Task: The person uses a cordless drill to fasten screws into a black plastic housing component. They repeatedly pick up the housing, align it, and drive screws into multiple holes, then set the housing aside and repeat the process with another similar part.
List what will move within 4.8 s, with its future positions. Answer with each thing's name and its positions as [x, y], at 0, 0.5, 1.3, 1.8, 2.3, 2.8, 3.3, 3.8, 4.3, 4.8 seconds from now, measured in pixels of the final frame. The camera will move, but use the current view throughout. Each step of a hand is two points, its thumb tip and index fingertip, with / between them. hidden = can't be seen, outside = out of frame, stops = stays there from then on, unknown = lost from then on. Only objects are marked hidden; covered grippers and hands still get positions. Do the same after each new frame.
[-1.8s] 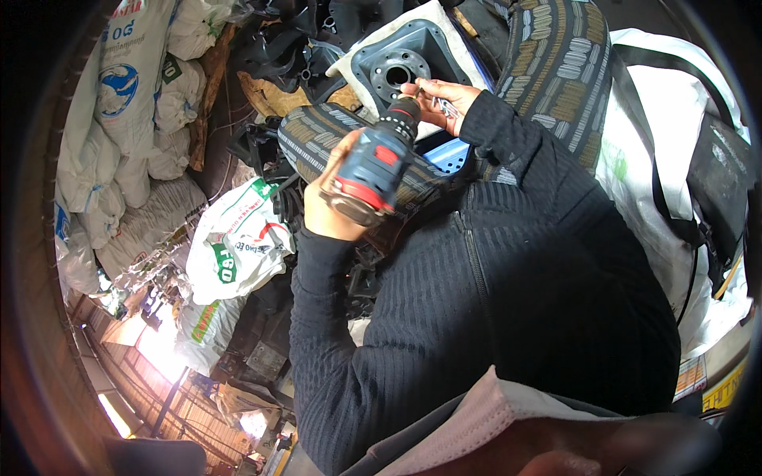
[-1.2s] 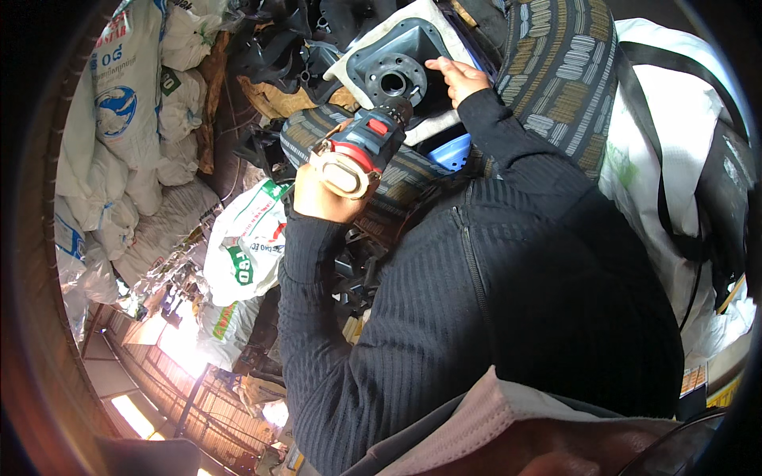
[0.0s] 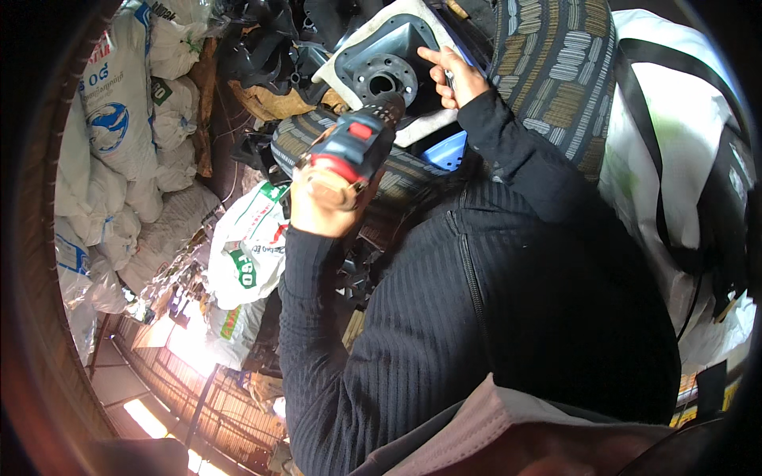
blue and red cordless drill: [354, 145] [349, 160] [321, 174] [333, 188] [326, 118] [338, 121] [347, 115] [415, 199] [410, 210] [410, 210]
black plastic horn housing with flange: [388, 62] [388, 62] [388, 62] [388, 62] [394, 64] [390, 65] [394, 66] [357, 56] [225, 165] [295, 126]
handful of silver screws: [449, 79] [436, 93] [435, 108] [434, 116] hidden hidden hidden hidden hidden [478, 55]
left hand: [369, 169]/[360, 142] [376, 188]/[365, 164] [350, 201]/[339, 184] [344, 206]/[328, 175] [343, 149]/[326, 123] [339, 149]/[338, 110] [356, 142]/[346, 123] [398, 235]/[386, 188] [225, 181]/[231, 179] [286, 144]/[281, 147]
right hand: [442, 50]/[420, 53] [424, 77]/[400, 56] [407, 87]/[392, 88] [403, 96]/[389, 104] [404, 69]/[409, 68] [397, 83]/[400, 86] [403, 81]/[407, 79] [422, 43]/[415, 46] [413, 28]/[399, 34] [457, 33]/[448, 27]

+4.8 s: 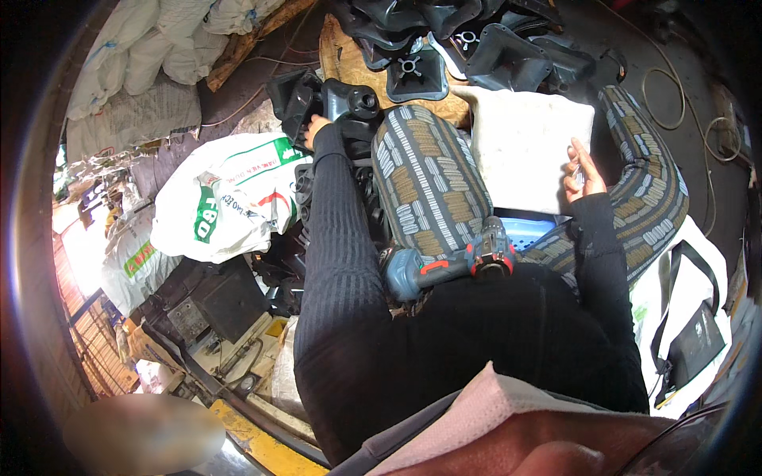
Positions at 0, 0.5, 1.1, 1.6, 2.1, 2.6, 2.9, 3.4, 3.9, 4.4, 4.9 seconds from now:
blue and red cordless drill: [450, 264] [450, 264] [450, 264] [450, 264] [450, 264] [450, 264] [450, 264] [468, 246] [463, 218] [463, 207] [460, 219]
black plastic horn housing with flange: [349, 109] [327, 111] stops
black plastic horn housing: [417, 74] [417, 82] [537, 122] [532, 138] stops
black round flange with holes: hidden hidden hidden hidden [301, 246] [276, 212] [551, 162] [554, 155] stops
handful of silver screws: [580, 176] [568, 181] [602, 165] [594, 157] [590, 162] [587, 167] [587, 167] [591, 177] [575, 197] [559, 211] [558, 207]
left hand: [326, 119]/[316, 119] [404, 85]/[399, 74] [541, 127]/[520, 117] [282, 175]/[274, 171] [294, 248]/[292, 250] [273, 215]/[274, 209] [538, 164]/[536, 153] [457, 283]/[475, 240] [492, 271]/[498, 245] [488, 258]/[491, 230] [486, 266]/[495, 237]
right hand: [582, 153]/[571, 141] [568, 160]/[555, 148] [605, 155]/[600, 129] [592, 146]/[585, 122] [588, 140]/[576, 121] [585, 159]/[580, 145] [591, 152]/[586, 134] [599, 160]/[583, 138] [584, 177]/[565, 158] [558, 179]/[540, 166] [560, 172]/[548, 166]

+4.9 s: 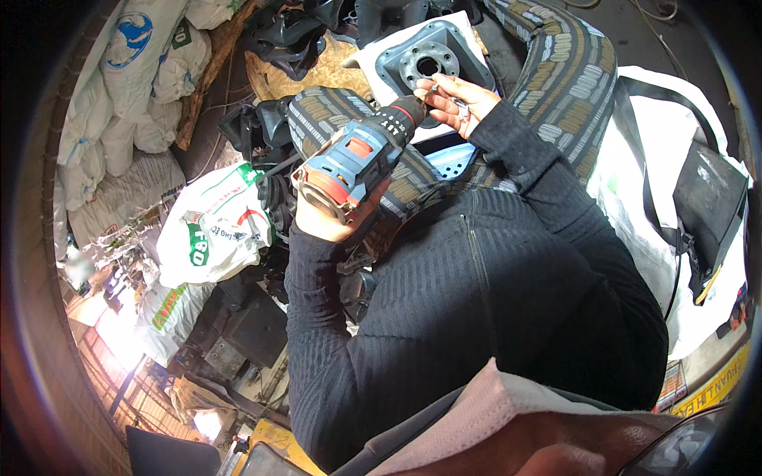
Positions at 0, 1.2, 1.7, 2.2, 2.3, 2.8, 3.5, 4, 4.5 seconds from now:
blue and red cordless drill: [357, 157] [336, 135] [327, 111] [343, 95] [342, 98] [347, 102] [371, 146] [369, 147] [394, 170]
black plastic horn housing: [429, 63] [420, 76] [430, 72] [429, 73] [427, 73] [427, 75] [440, 58] stops
black round flange with holes: [427, 67] [412, 81] [414, 74] [420, 81] [419, 83] [420, 83] [428, 63] stops
handful of silver screws: [462, 112] hidden hidden hidden hidden hidden [477, 104] [472, 108] [468, 112]
left hand: [381, 185]/[373, 154] [360, 146]/[349, 119] [354, 130]/[345, 97] [361, 109]/[349, 85] [360, 111]/[350, 88] [368, 112]/[354, 92] [402, 174]/[399, 144] [409, 168]/[409, 144] [403, 186]/[411, 133]
right hand: [443, 78]/[432, 79] [433, 66]/[440, 76] [431, 69]/[437, 82] [435, 84]/[451, 98] [434, 86]/[452, 100] [436, 86]/[458, 101] [471, 77]/[443, 71] [463, 75]/[434, 74] [457, 84]/[431, 88]

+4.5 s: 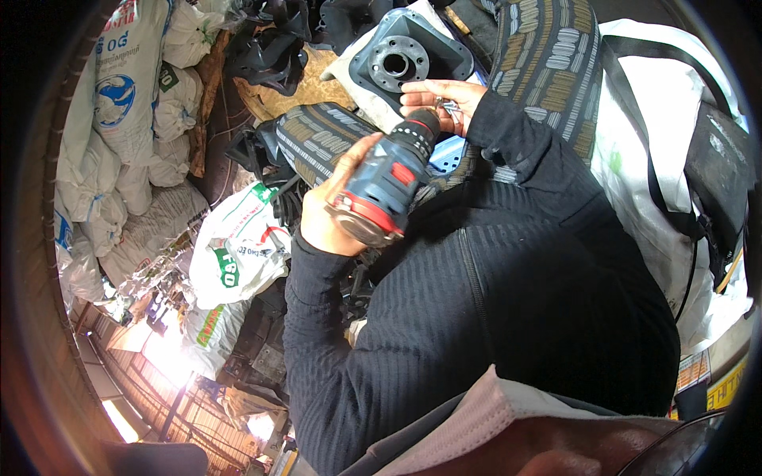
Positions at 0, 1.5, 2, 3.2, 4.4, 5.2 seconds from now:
blue and red cordless drill: [387, 178] [352, 85] [359, 131] [416, 110] [348, 154] [397, 166]
left hand: [387, 202]/[382, 151] [346, 124]/[350, 100] [352, 159]/[350, 123] [431, 140]/[419, 120] [375, 185]/[359, 161] [394, 190]/[380, 123]
right hand: [430, 81]/[406, 89] [408, 65]/[414, 65] [408, 78]/[416, 74] outside [432, 67]/[413, 73] [426, 69]/[413, 75]

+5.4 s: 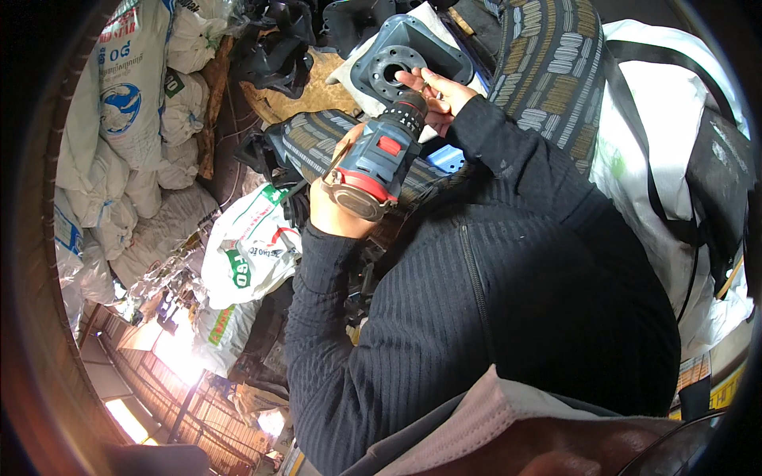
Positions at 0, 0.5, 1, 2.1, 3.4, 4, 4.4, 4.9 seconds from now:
blue and red cordless drill: [379, 159] [363, 118] [373, 129] [365, 157] [326, 94] [347, 117] [349, 98] [405, 212]
black plastic horn housing: [410, 61] [410, 65] [411, 67] [409, 57] [411, 70] [412, 69] [406, 71] [361, 88]
black round flange with holes: [395, 73] [395, 78] [393, 86] [395, 70] [397, 82] [402, 82] [400, 81] [363, 95]
left hand: [390, 189]/[375, 149] [378, 145]/[364, 124] [370, 146]/[375, 111] [389, 184]/[383, 164] [348, 111]/[334, 92] [345, 120]/[350, 83] [354, 124]/[344, 110] [367, 221]/[327, 178]
right hand: [427, 72]/[409, 77] [421, 84]/[422, 85] [414, 97]/[422, 106] [442, 72]/[423, 59] [407, 75]/[412, 79] [408, 83]/[415, 89] [407, 75]/[415, 80] [391, 47]/[382, 49]

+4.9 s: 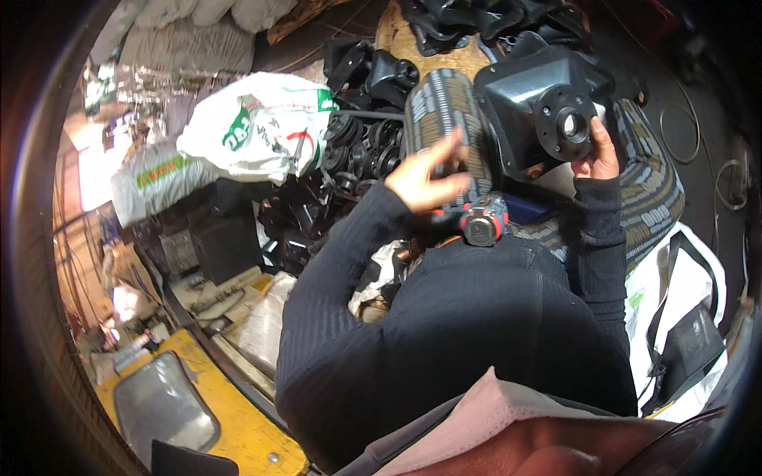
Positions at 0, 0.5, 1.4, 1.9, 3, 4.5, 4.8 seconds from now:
blue and red cordless drill: [470, 221] [470, 221] [470, 221] [470, 221] [470, 221] [461, 138] [464, 143]
black plastic horn housing: [538, 109] [397, 42] [384, 76] stops
black plastic horn housing: [522, 48] [522, 48] [540, 73] [549, 119] stops
black round flange with holes: [567, 123] [419, 35] [402, 75] [402, 75] hidden hidden hidden
black round flange with holes: hidden hidden hidden hidden [360, 129] [556, 122] [556, 122]
handful of silver screws: hidden hidden [598, 166] [622, 173] hidden [562, 162] [561, 163]
left hand: [464, 195]/[464, 134] [397, 44]/[386, 45] [522, 68]/[507, 53] [544, 156]/[574, 144] [363, 128]/[362, 125] [482, 176]/[484, 151] [481, 183]/[485, 152]
right hand: [594, 118]/[583, 110] [598, 136]/[585, 123] [605, 148]/[600, 135] [633, 152]/[629, 143] [596, 135]/[588, 130] [573, 129]/[557, 129] [569, 129]/[554, 127]

